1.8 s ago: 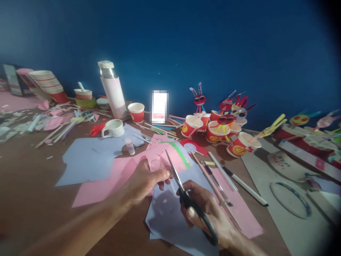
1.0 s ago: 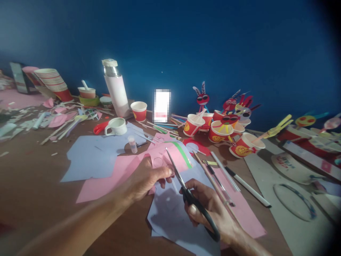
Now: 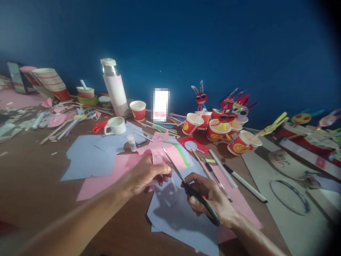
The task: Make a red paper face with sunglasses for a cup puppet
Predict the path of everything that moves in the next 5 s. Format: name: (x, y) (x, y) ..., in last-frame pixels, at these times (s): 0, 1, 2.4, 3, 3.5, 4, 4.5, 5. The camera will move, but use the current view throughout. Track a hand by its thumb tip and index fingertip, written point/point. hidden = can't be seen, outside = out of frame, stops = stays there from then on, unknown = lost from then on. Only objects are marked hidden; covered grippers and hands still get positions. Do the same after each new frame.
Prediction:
black-handled scissors: (188, 188) (187, 190) (186, 192) (187, 192) (187, 190) (189, 189) (186, 191) (191, 196)
pink paper piece with green stripe: (170, 157) (175, 159) (173, 162) (174, 163) (175, 162) (180, 159) (175, 160) (163, 151)
left hand: (172, 168)/(171, 171) (170, 165)/(171, 166) (167, 167)/(167, 167) (167, 170)/(168, 169) (168, 167)/(168, 164) (178, 161)/(174, 169) (170, 159)/(170, 168) (159, 148)/(156, 159)
right hand: (184, 198)/(184, 190) (185, 201)/(182, 190) (187, 206)/(182, 198) (185, 207)/(181, 197) (183, 203)/(185, 197) (186, 200)/(181, 192) (184, 204)/(184, 198) (194, 221)/(189, 207)

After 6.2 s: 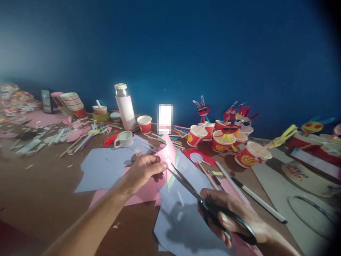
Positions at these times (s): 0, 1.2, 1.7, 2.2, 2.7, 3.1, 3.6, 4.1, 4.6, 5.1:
black-handled scissors: (206, 203) (202, 211) (203, 212) (204, 213) (204, 212) (201, 205) (199, 204) (195, 206) stops
pink paper piece with green stripe: (168, 159) (176, 167) (176, 168) (177, 170) (179, 172) (178, 165) (181, 165) (180, 172) stops
left hand: (169, 164)/(165, 173) (172, 184)/(169, 184) (172, 189)/(167, 191) (171, 190)/(166, 192) (171, 190)/(165, 193) (175, 181)/(171, 181) (179, 170)/(173, 179) (170, 173)/(168, 179) (169, 177)/(168, 181) (169, 178)/(167, 181)
right hand: (217, 218)/(203, 217) (201, 234)/(199, 219) (203, 236)/(199, 218) (204, 236)/(199, 219) (203, 237)/(200, 220) (199, 224)/(197, 211) (199, 220)/(193, 206) (197, 223)/(190, 209) (201, 225)/(193, 214) (199, 224)/(193, 213)

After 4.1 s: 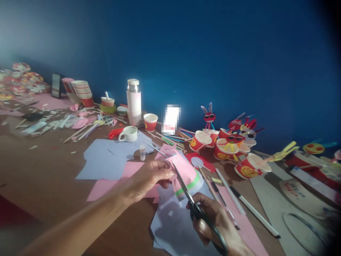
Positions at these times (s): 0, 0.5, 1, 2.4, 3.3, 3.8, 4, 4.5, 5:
left hand: (175, 173)/(172, 178) (174, 176)/(172, 179) (173, 177)/(171, 180) (177, 169)/(177, 172) (173, 174)/(171, 176) (172, 175)/(174, 176) (172, 175)/(172, 176) (168, 177)/(170, 178) (169, 180)/(170, 178)
right hand: (198, 224)/(189, 211) (201, 227)/(191, 215) (200, 225)/(191, 215) (198, 218)/(191, 207) (196, 222)/(188, 212) (195, 222)/(189, 213) (195, 222)/(188, 213) (196, 226)/(190, 214) (194, 227)/(192, 218)

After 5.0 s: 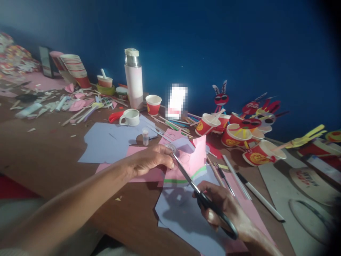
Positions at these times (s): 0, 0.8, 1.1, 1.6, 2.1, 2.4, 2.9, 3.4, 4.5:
black-handled scissors: (201, 196) (201, 196) (205, 188) (201, 191) (199, 194) stops
pink paper piece with green stripe: (188, 162) (189, 161) (196, 157) stops
left hand: (175, 166)/(175, 165) (175, 168)/(175, 165) (183, 159)/(181, 160) (180, 156)/(176, 160) (179, 163)/(177, 166) (179, 163)/(179, 164) (178, 163)/(182, 163) (177, 164)/(181, 162) (176, 160)/(178, 162)
right hand: (202, 215)/(198, 203) (199, 212)/(197, 201) (206, 203)/(200, 190) (203, 207)/(197, 196) (204, 210)/(193, 198) (203, 210)/(194, 196) stops

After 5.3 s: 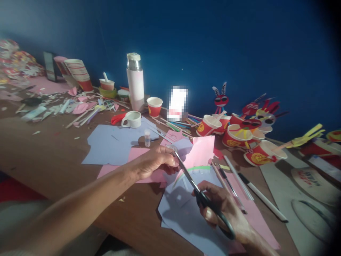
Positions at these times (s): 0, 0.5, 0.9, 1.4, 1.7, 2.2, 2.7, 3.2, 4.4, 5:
pink paper piece with green stripe: (198, 157) (198, 157) (197, 157) (200, 157) (197, 158) (194, 162) stops
left hand: (176, 164)/(181, 164) (175, 164)/(181, 163) (175, 165)/(180, 163) (184, 160)/(181, 165) (181, 157)/(179, 160) (175, 161)/(177, 163) (176, 165)/(178, 165) (176, 166)/(178, 165) (182, 157)/(179, 161) (179, 161)/(177, 163)
right hand: (201, 211)/(196, 199) (200, 211)/(197, 201) (197, 211)/(196, 201) (202, 204)/(197, 194) (200, 205)/(197, 195) (201, 211)/(196, 199) (197, 211)/(196, 199) (197, 209)/(196, 198) (199, 204)/(197, 194) (201, 209)/(198, 198)

